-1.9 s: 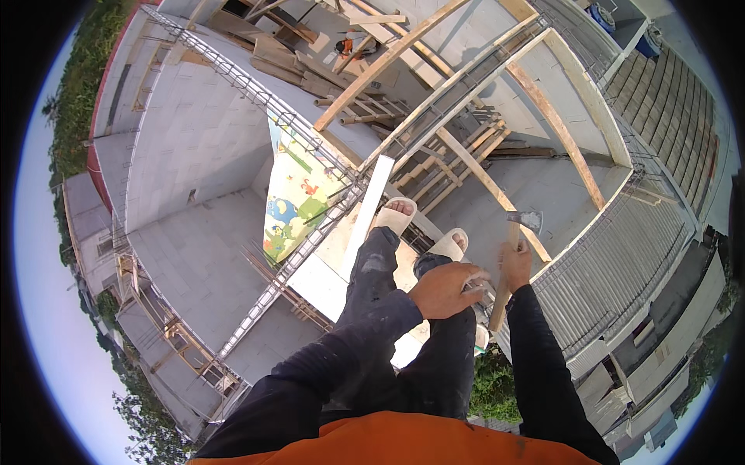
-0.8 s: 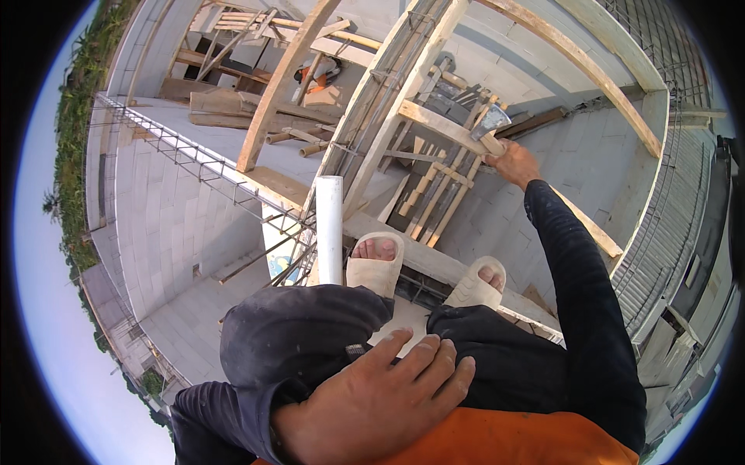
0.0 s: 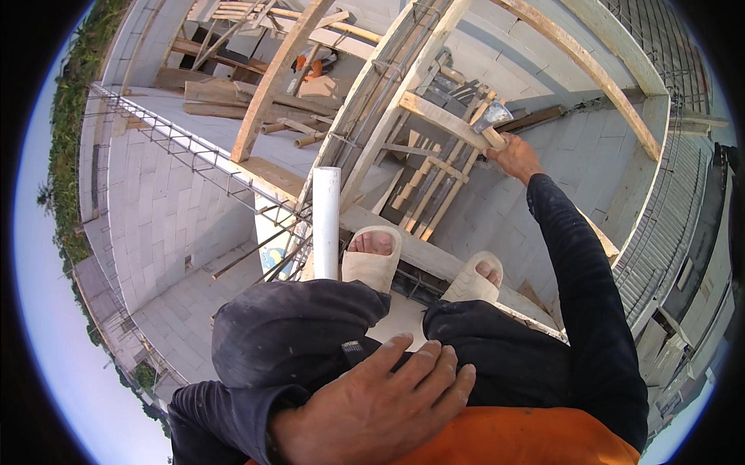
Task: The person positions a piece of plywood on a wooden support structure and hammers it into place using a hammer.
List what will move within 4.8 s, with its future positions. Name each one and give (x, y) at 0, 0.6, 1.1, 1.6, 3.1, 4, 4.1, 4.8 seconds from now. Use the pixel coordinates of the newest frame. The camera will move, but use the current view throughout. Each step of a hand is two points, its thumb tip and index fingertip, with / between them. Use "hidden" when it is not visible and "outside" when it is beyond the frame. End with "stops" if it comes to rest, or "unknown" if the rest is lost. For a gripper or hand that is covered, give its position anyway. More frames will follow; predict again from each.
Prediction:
wooden-handled hammer: (496, 139) (496, 139) (496, 139) (497, 138) (496, 137) (481, 134) (484, 130) (484, 139)
left hand: (439, 410)/(475, 375) (437, 416)/(459, 374) (432, 412)/(468, 378) (434, 413)/(469, 379) (438, 424)/(469, 389) (406, 419)/(442, 383) (405, 416)/(445, 380) (411, 434)/(453, 390)

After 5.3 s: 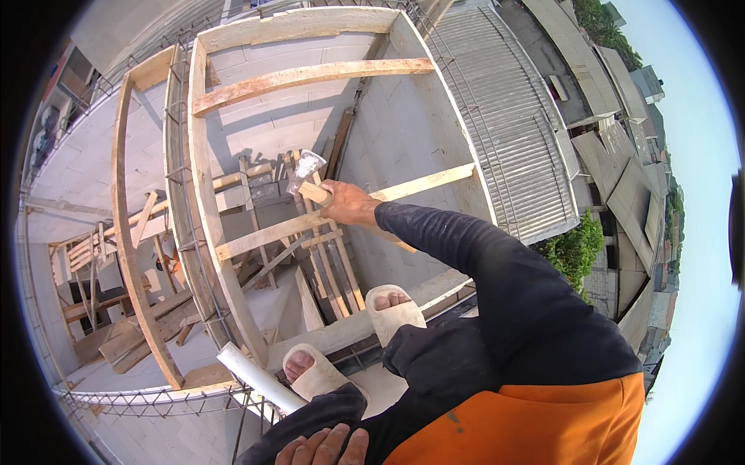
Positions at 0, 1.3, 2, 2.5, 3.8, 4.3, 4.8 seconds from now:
wooden-handled hammer: (318, 194) (467, 143) (403, 186) (356, 231) (459, 323) hidden hidden
left hand: outside/(362, 434) (289, 270)/(288, 227) (295, 269)/(290, 223) (262, 287)/(258, 239) (266, 270)/(257, 239) (271, 317)/(265, 297) (224, 268)/(207, 249)
right hand: (326, 213)/(330, 189) (461, 153)/(469, 153) (392, 205)/(404, 203) (366, 252)/(379, 243) (457, 341)/(462, 336) (450, 320)/(454, 320) (449, 318)/(452, 320)

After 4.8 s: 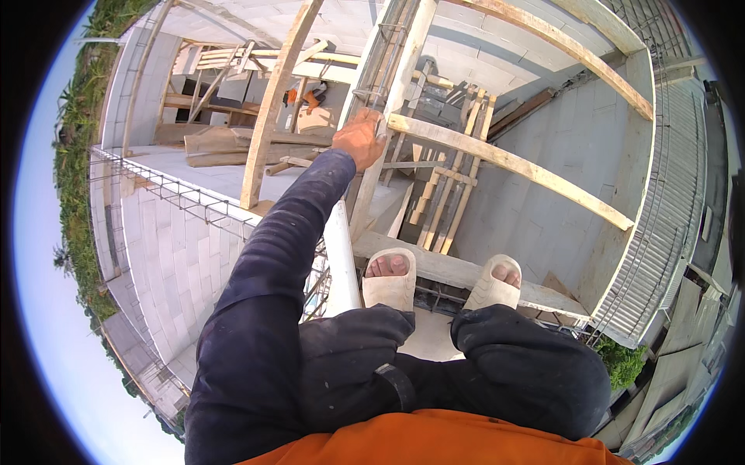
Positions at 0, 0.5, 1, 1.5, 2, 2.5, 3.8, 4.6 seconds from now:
left hand: (382, 137)/(376, 110) (383, 138)/(357, 128) (392, 126)/(378, 134) (388, 124)/(381, 129) (389, 122)/(382, 128) (388, 124)/(377, 123) (362, 153)/(354, 135) (351, 151)/(356, 145)
right hand: (525, 327)/(522, 330) (506, 166)/(514, 147) (493, 160)/(496, 148) (424, 152)/(434, 124) (424, 146)/(427, 127) (428, 149)/(437, 122) (536, 173)/(552, 166) (496, 156)/(511, 153)

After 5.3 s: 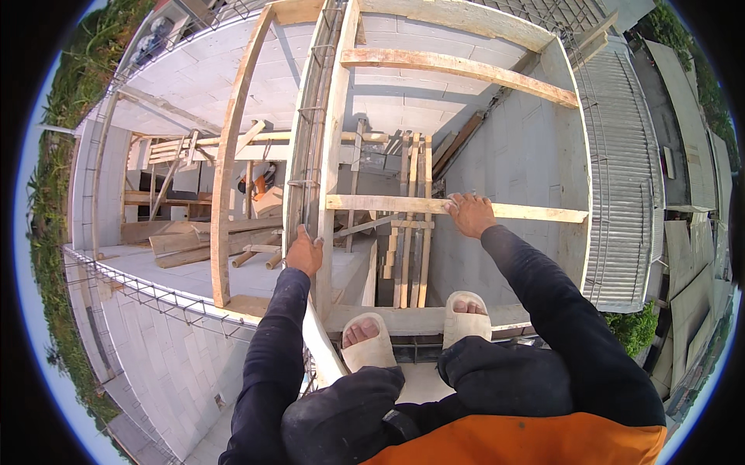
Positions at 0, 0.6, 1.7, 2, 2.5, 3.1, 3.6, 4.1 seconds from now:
left hand: (318, 240)/(300, 226) (317, 249)/(301, 229) (320, 249)/(305, 228) (318, 249)/(303, 229) (300, 247)/(295, 229) (297, 248)/(291, 233) (312, 252)/(287, 231) (315, 255)/(290, 234)
right hand: (448, 206)/(453, 198) (447, 211)/(456, 193) (451, 211)/(457, 193) (449, 210)/(457, 191) (439, 211)/(450, 187) (453, 315)/(463, 303) (455, 312)/(465, 302) (462, 312)/(468, 302)

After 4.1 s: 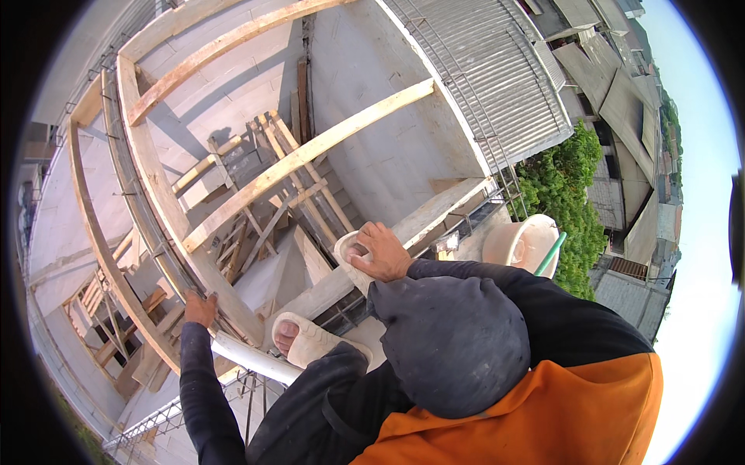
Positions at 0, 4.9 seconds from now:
left hand: (214, 296)/(189, 294) (136, 257)/(120, 238)
right hand: (353, 258)/(355, 244) (158, 198)/(170, 187)

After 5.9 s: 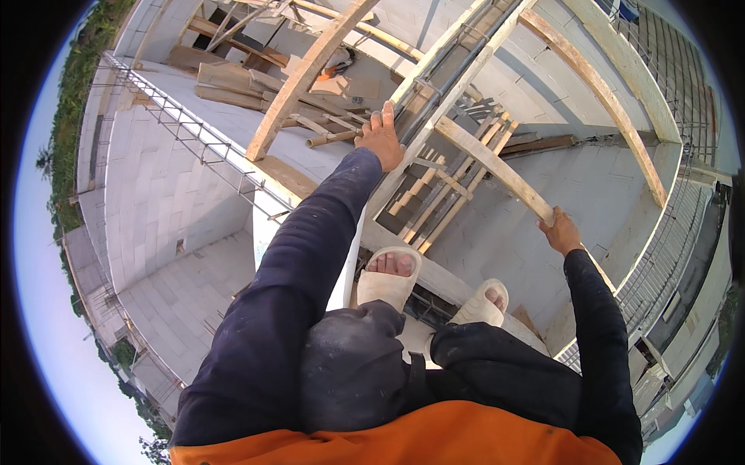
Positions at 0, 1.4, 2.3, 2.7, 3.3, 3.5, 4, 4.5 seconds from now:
left hand: (402, 149)/(383, 103) (397, 149)/(379, 104) (398, 148)/(379, 103) (396, 149)/(378, 103) (399, 149)/(382, 102) (396, 153)/(379, 103) (399, 164)/(385, 103) (400, 163)/(386, 104)

